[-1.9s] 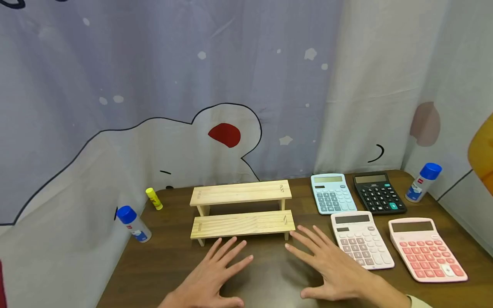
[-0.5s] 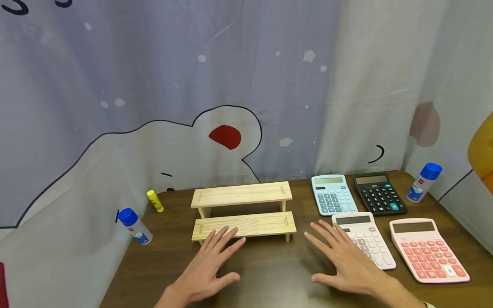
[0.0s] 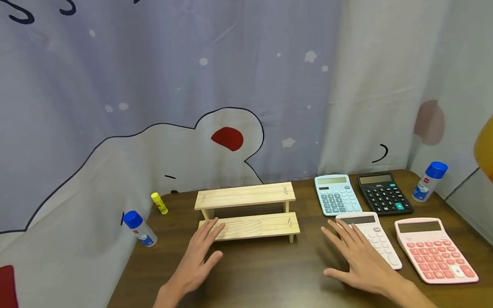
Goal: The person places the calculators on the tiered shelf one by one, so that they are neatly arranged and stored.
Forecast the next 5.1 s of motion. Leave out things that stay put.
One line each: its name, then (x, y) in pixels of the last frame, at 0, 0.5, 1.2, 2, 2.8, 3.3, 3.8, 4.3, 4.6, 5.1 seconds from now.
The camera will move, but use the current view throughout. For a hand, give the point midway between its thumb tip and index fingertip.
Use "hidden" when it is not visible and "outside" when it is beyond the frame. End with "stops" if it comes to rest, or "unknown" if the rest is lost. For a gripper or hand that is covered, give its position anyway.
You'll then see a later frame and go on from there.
pale pink calculator: (367, 240) (367, 240) (367, 240) (365, 241) (364, 243) (361, 240) (358, 236) (353, 229) (346, 220) (335, 209)
left hand: (222, 234) (192, 220) (190, 220) (198, 224) stops
right hand: (319, 247) (330, 244) (348, 233) (356, 240) (356, 242) (352, 240) (350, 237) (345, 231) (339, 223) (328, 212)

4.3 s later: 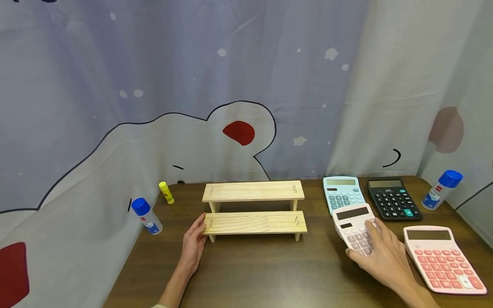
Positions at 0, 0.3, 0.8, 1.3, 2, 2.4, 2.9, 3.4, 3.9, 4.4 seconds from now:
pale pink calculator: (361, 232) (355, 222) (345, 211) (330, 208) (314, 203) (307, 199) (298, 198) (286, 196) (278, 194) (271, 192)
right hand: (352, 233) (347, 225) (337, 213) (323, 210) (310, 207) (303, 204) (295, 203) (284, 200) (274, 199) (268, 195)

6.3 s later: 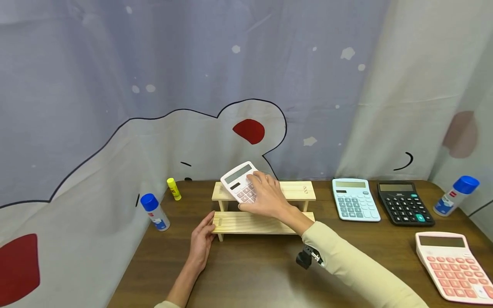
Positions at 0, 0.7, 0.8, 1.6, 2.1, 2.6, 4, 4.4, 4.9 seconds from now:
right hand: (242, 190) (246, 192) (249, 193) (258, 196) (253, 196) (248, 197) (240, 194) stops

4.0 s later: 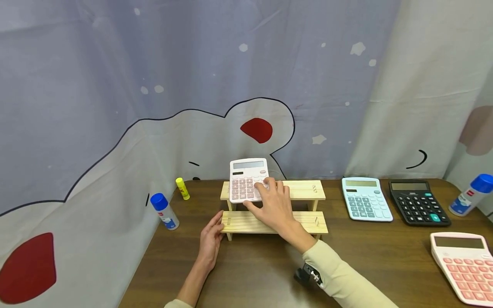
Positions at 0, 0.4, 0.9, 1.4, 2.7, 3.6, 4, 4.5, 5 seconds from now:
right hand: (248, 194) (246, 194) (246, 194) (250, 192) (336, 184) (358, 198) (360, 203) stops

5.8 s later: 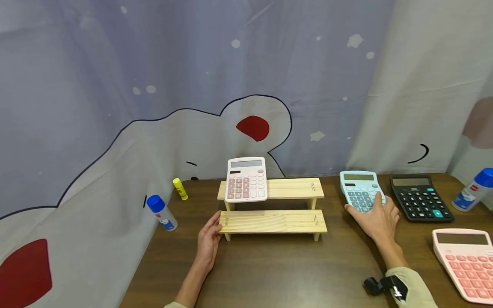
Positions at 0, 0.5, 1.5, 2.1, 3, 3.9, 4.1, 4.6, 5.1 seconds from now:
light blue calculator: (363, 192) (356, 187) (333, 175) (304, 176) (297, 181) stops
right hand: (359, 198) (353, 194) (331, 182) (303, 184) (294, 188) (309, 190) stops

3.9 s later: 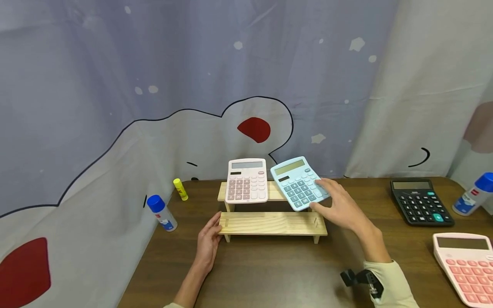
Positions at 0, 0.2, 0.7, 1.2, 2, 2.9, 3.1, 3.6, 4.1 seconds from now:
right hand: (310, 192) (309, 192) (309, 194) (309, 194) (303, 196) (301, 198) stops

